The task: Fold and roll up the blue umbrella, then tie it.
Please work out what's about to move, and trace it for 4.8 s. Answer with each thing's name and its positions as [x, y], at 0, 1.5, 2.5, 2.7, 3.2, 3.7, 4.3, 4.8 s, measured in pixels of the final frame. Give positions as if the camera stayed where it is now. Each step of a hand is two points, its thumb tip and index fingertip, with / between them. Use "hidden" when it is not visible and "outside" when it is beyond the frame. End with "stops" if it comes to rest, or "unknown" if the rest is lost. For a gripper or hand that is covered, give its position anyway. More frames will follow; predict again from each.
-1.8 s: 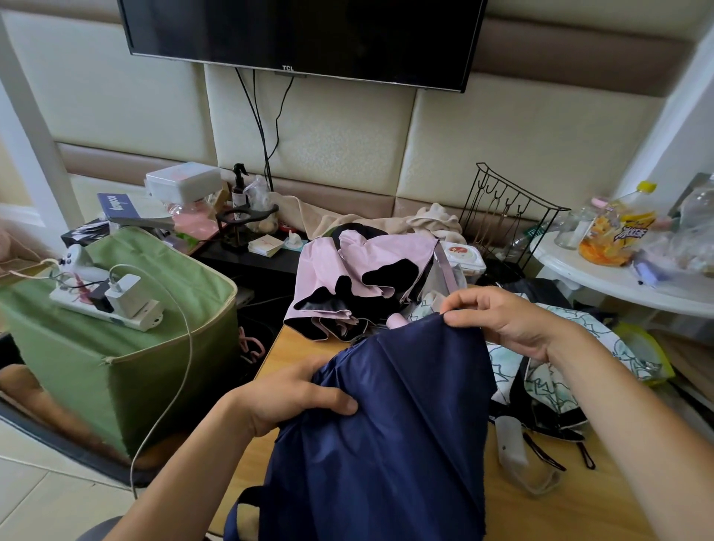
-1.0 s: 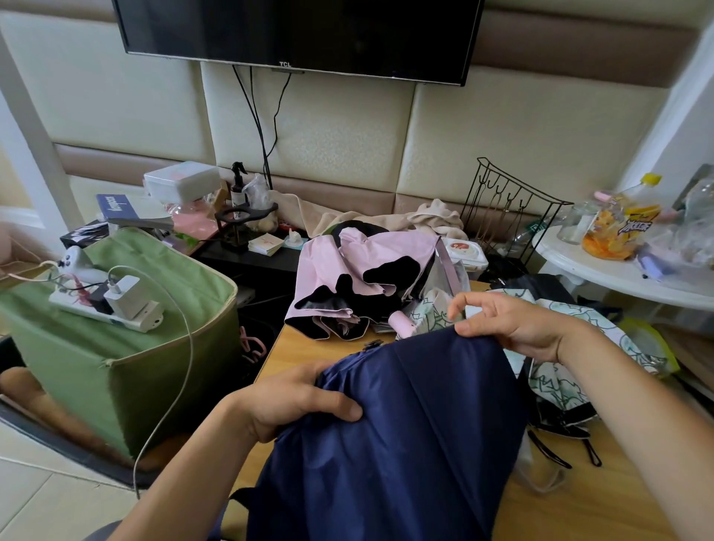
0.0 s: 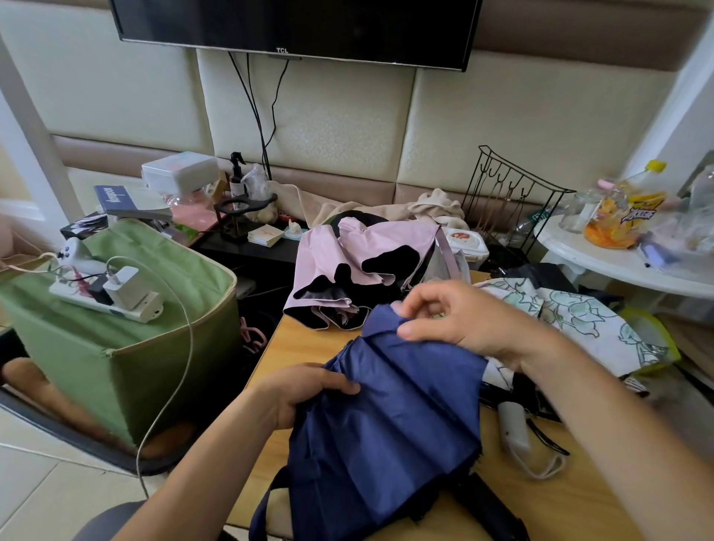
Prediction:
navy blue folding umbrella: [390, 424] [370, 448] [366, 450] [342, 469] [329, 469] [355, 458] [364, 456] [377, 452]
left hand: [359, 400]/[360, 394] [338, 365]/[332, 371] [328, 367]/[325, 382] [326, 347]/[327, 359] [331, 367]/[320, 373] [311, 402]/[308, 383] [331, 395]/[309, 400] [344, 388]/[337, 374]
right hand: [400, 335]/[404, 326] [378, 364]/[376, 367] [368, 353]/[378, 367] [308, 407]/[356, 405] [327, 420]/[335, 421] [342, 368]/[341, 348] [334, 407]/[379, 374] [344, 409]/[354, 382]

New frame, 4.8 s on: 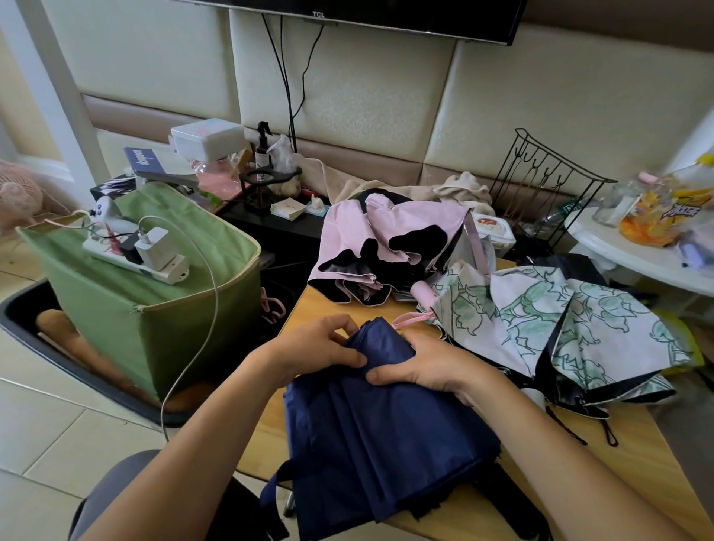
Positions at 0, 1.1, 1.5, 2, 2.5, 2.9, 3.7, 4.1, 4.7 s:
navy blue folding umbrella: [396, 424] [405, 418] [407, 410] [408, 406] [400, 413] [401, 415] [397, 408] [392, 403] [401, 397]
left hand: [366, 361]/[360, 346] [386, 357]/[385, 359] [385, 371]/[389, 355] [384, 359]/[384, 346] [382, 369]/[371, 361] [382, 372]/[366, 363] [380, 368]/[373, 351] [380, 366]/[374, 351] [385, 361]/[378, 347]
right hand: [367, 380]/[376, 356] [402, 385]/[389, 362] [405, 379]/[388, 366] [397, 376]/[387, 360] [386, 397]/[384, 370] [393, 399]/[391, 383] [399, 405]/[407, 387] [398, 398]/[417, 366] [412, 392]/[406, 380]

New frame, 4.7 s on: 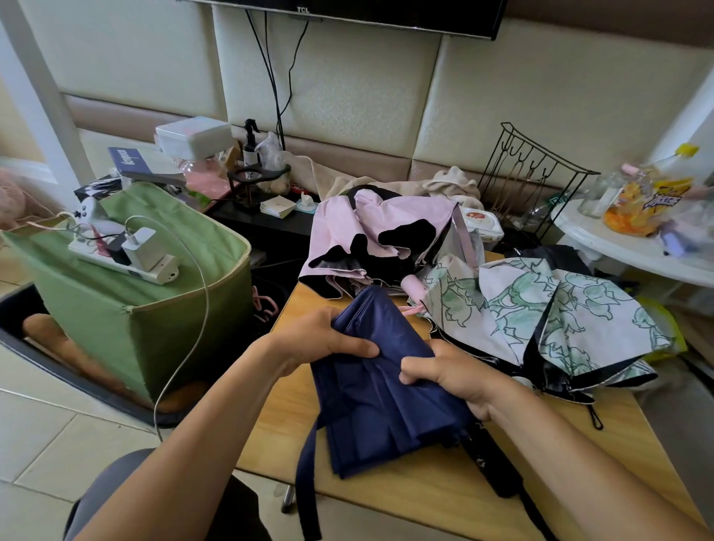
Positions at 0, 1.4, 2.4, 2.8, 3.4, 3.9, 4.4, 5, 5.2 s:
navy blue folding umbrella: [393, 388] [396, 393] [404, 375] [394, 358] [402, 358] [406, 360] [408, 356] [399, 351] [399, 355]
left hand: [376, 353]/[369, 340] [383, 333]/[372, 343] [393, 329]/[385, 324] [387, 318]/[377, 318] [365, 301]/[363, 318] [382, 312]/[390, 313] [368, 295]/[357, 304] [398, 319]/[364, 325] [362, 277]/[362, 287]
right hand: [403, 383]/[397, 372] [385, 381]/[386, 361] [382, 354]/[382, 332] [380, 376]/[382, 351] [395, 375]/[395, 361] [386, 382]/[386, 352] [394, 376]/[403, 356] [385, 370]/[407, 340] [382, 379]/[385, 353]

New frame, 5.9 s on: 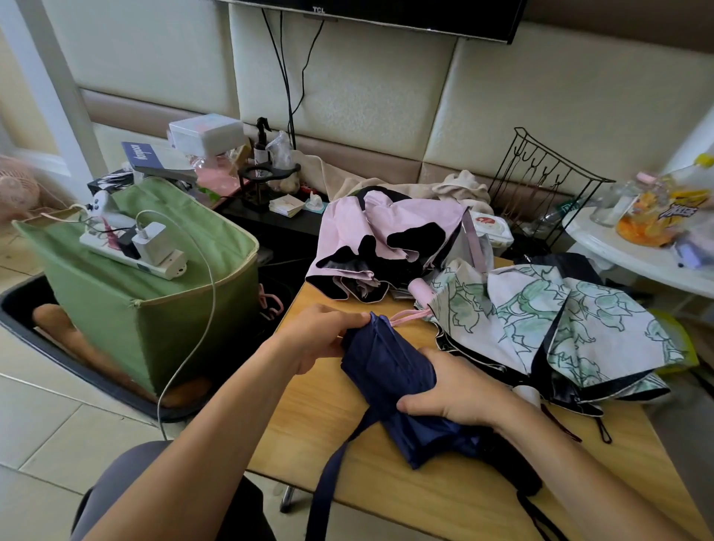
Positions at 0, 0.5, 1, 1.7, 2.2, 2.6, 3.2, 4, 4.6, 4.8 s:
navy blue folding umbrella: [404, 388] [413, 369] [433, 369] [429, 370] [413, 354] [421, 359] [421, 347] [416, 339] [416, 330] [421, 333]
left hand: [369, 315]/[368, 328] [369, 290]/[376, 308] [385, 352]/[390, 366] [409, 320]/[396, 348] [394, 308]/[388, 327] [407, 321]/[404, 326] [388, 315]/[382, 326] [391, 326]/[393, 337] [398, 314]/[391, 332] [400, 324]/[399, 336]
right hand: [397, 410]/[408, 381] [408, 391]/[424, 368] [416, 361]/[417, 355] [416, 358]/[391, 360] [387, 383]/[398, 376] [400, 390]/[390, 382] [403, 365]/[412, 363] [393, 362]/[399, 360] [384, 351]/[401, 332] [406, 347]/[415, 343]

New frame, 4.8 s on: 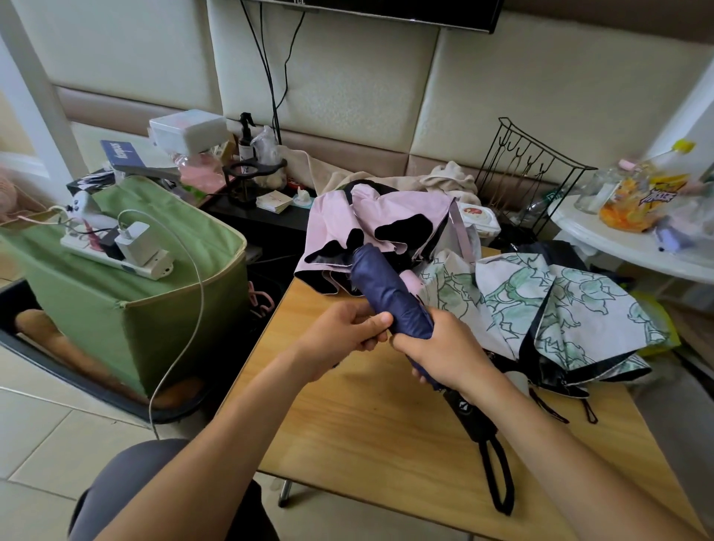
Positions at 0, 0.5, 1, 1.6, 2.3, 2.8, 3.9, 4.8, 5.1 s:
navy blue folding umbrella: [411, 323] [411, 334] [413, 331] [414, 333] [411, 339] [406, 336] [402, 340] [412, 343] [412, 342]
left hand: [389, 316]/[389, 327] [381, 317]/[370, 343] [390, 311]/[387, 330] [380, 322]/[385, 333] [383, 320]/[390, 329] [378, 311]/[383, 324] [381, 311]/[384, 324] [351, 284]/[350, 309] [385, 323]/[381, 334]
right hand: [396, 338]/[405, 334] [386, 343]/[396, 347] [394, 330]/[392, 343] [393, 346]/[412, 327] [393, 334]/[380, 344] [383, 317]/[382, 331] [382, 357]/[385, 340] [406, 370]/[411, 348] [404, 364]/[409, 341]

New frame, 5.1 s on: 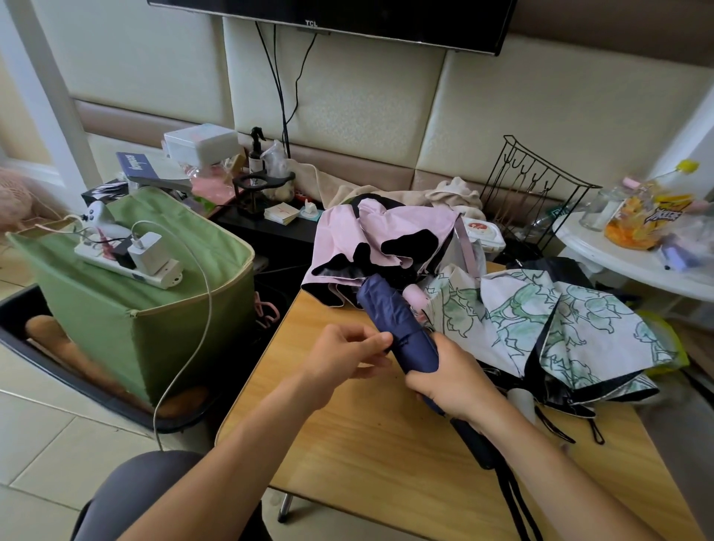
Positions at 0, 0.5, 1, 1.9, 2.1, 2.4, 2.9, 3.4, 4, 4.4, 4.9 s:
navy blue folding umbrella: [417, 357] [419, 354] [409, 357] [392, 380] [394, 379] [400, 379] [386, 378] [392, 377] [406, 381] [407, 373] [415, 375]
left hand: [391, 337]/[386, 348] [388, 327]/[388, 338] [398, 335]/[383, 337] [347, 286]/[358, 305] [353, 283]/[359, 310] [355, 284]/[368, 302] [349, 285]/[348, 302] [344, 285]/[349, 298] [369, 307]/[366, 319] [357, 296]/[353, 319] [368, 318]/[366, 322]
right hand: [408, 378]/[414, 355] [406, 371]/[410, 359] [400, 382]/[401, 355] [373, 366]/[385, 369] [377, 399]/[383, 387] [394, 400]/[390, 387] [380, 408]/[390, 392] [382, 379]/[381, 377] [408, 387]/[408, 392] [409, 372]/[404, 375] [418, 375]/[432, 386]

